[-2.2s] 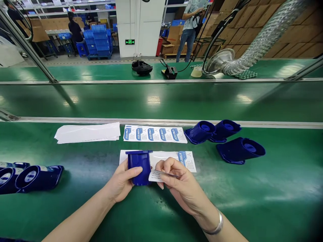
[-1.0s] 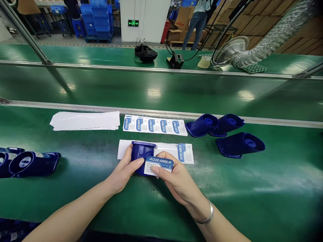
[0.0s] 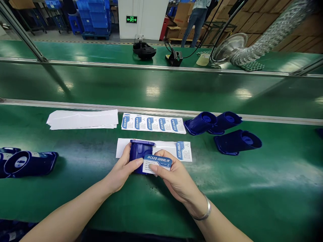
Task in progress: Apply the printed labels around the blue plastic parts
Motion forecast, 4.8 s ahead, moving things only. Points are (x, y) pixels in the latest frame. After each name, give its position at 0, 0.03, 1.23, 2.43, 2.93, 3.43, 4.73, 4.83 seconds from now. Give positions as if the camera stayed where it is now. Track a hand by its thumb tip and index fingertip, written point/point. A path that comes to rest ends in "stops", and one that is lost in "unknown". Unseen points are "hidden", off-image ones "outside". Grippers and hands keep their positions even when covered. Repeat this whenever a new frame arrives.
blue plastic part: (141, 156) (141, 156) (140, 155) (138, 153) (136, 149) (141, 156) (153, 169) (153, 169)
blue and white printed label: (156, 164) (157, 164) (158, 163) (154, 157) (149, 151) (154, 164) (151, 172) (151, 172)
left hand: (141, 156)/(141, 140) (142, 156)/(141, 140) (148, 167)/(142, 141) (149, 165)/(141, 143) (141, 155)/(138, 142) (149, 170)/(144, 146) (143, 157)/(161, 169) (144, 156)/(160, 166)
right hand: (151, 165)/(157, 164) (152, 165)/(157, 164) (153, 163)/(157, 162) (155, 157)/(153, 151) (165, 153)/(162, 148) (168, 154)/(176, 170) (165, 154)/(151, 143) (165, 154)/(153, 143)

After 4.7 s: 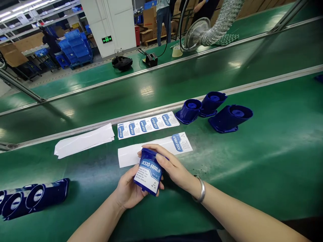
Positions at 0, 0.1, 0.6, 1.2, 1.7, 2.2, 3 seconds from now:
blue plastic part: (150, 171) (151, 172) (154, 166) (151, 164) (146, 174) (144, 171) (145, 169)
blue and white printed label: (149, 175) (150, 175) (151, 170) (149, 167) (144, 178) (141, 174) (141, 173)
left hand: (140, 162)/(159, 169) (140, 162)/(158, 167) (144, 164)/(150, 154) (156, 178)/(148, 151) (138, 160)/(144, 157) (146, 171)/(145, 157) (136, 160)/(142, 154)
right hand: (155, 155)/(144, 147) (155, 154)/(145, 147) (154, 152)/(153, 140) (155, 149)/(152, 138) (153, 166)/(144, 151) (153, 166)/(144, 153) (152, 171)/(143, 154)

